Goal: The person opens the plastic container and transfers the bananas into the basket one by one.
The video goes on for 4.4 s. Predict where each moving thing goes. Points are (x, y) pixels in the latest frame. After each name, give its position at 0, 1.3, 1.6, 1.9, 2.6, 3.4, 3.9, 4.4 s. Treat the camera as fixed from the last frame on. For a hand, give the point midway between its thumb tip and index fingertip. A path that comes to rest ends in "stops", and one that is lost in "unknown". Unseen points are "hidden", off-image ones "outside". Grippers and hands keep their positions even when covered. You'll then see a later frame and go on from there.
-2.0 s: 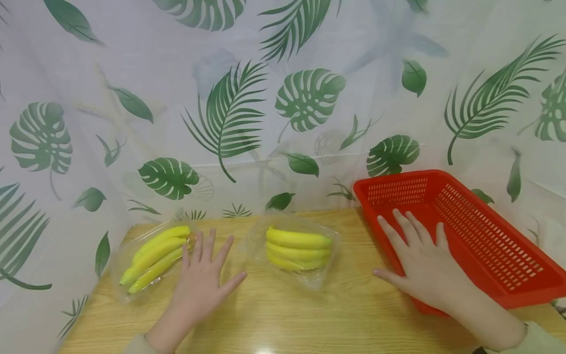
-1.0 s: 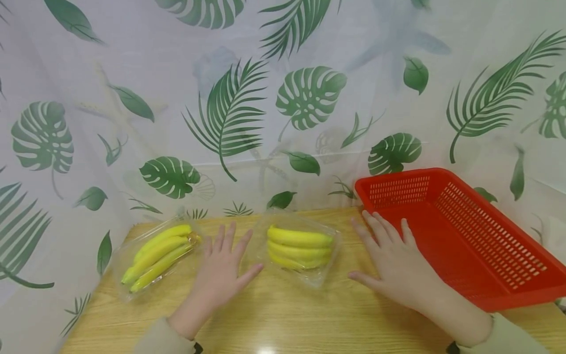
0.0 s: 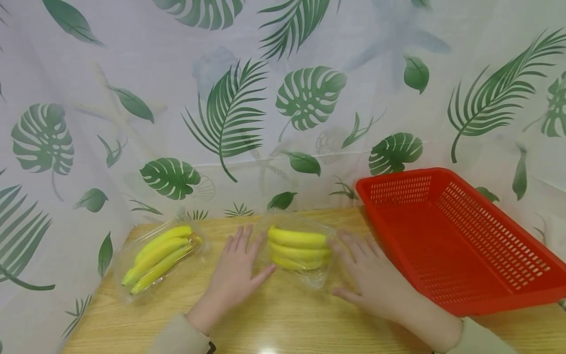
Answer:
clear plastic container of bananas: (298, 250) (296, 251) (295, 251) (293, 253) (294, 264) (295, 272) stops
left hand: (280, 242) (278, 252) (277, 257) (276, 263) (277, 282) (276, 291) stops

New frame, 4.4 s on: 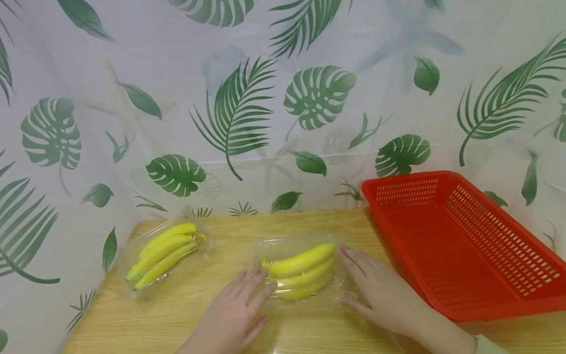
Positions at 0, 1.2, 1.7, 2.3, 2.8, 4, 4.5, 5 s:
left hand: (282, 290) (310, 285) (321, 284) (332, 282) (341, 281) (349, 279) stops
right hand: (342, 266) (353, 264) (356, 266) (360, 269) (362, 273) (362, 280) (363, 279) (366, 283)

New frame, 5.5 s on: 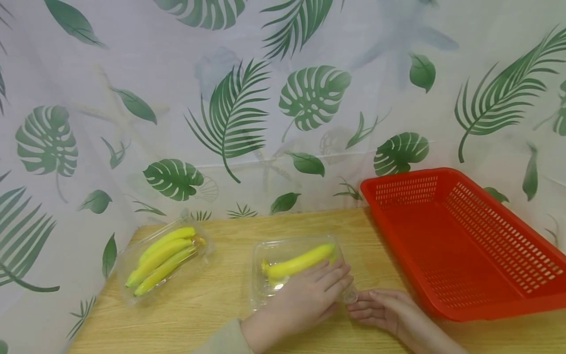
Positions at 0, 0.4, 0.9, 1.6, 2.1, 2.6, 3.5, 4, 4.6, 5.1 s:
right hand: (362, 282) (363, 286) (361, 288) (358, 288) (356, 288) stops

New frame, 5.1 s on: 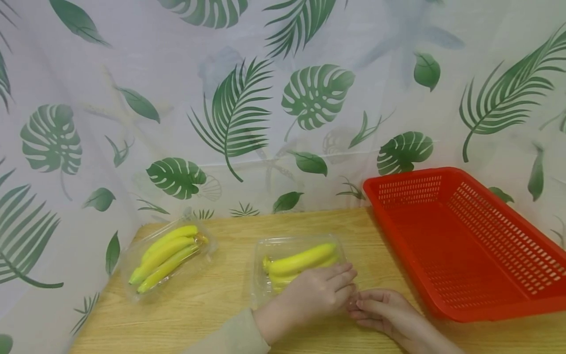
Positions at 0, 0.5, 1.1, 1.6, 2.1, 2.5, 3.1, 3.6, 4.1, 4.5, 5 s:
left hand: (357, 281) (359, 280) (359, 281) (357, 279) (345, 276) (330, 270) (305, 263) (288, 260) (282, 264) (279, 272) (272, 274)
right hand: (355, 290) (356, 288) (357, 291) (354, 296) (347, 299) (342, 303) (334, 306) (327, 310) (318, 313) (312, 313) (303, 312)

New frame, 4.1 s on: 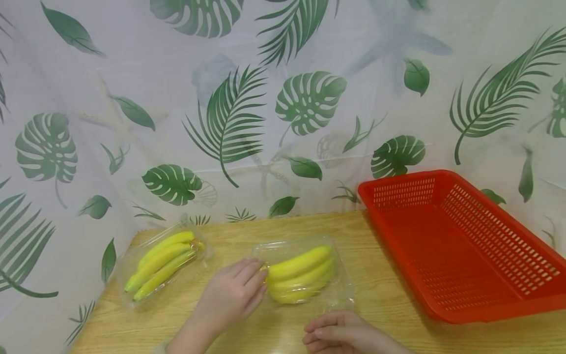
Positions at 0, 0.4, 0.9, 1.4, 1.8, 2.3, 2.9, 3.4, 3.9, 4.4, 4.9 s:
left hand: (278, 269) (275, 277) (268, 279) (265, 283) (264, 287) (268, 293) stops
right hand: (315, 317) (309, 318) (299, 317) (296, 313) (290, 312) (286, 308) (282, 306) (278, 303) stops

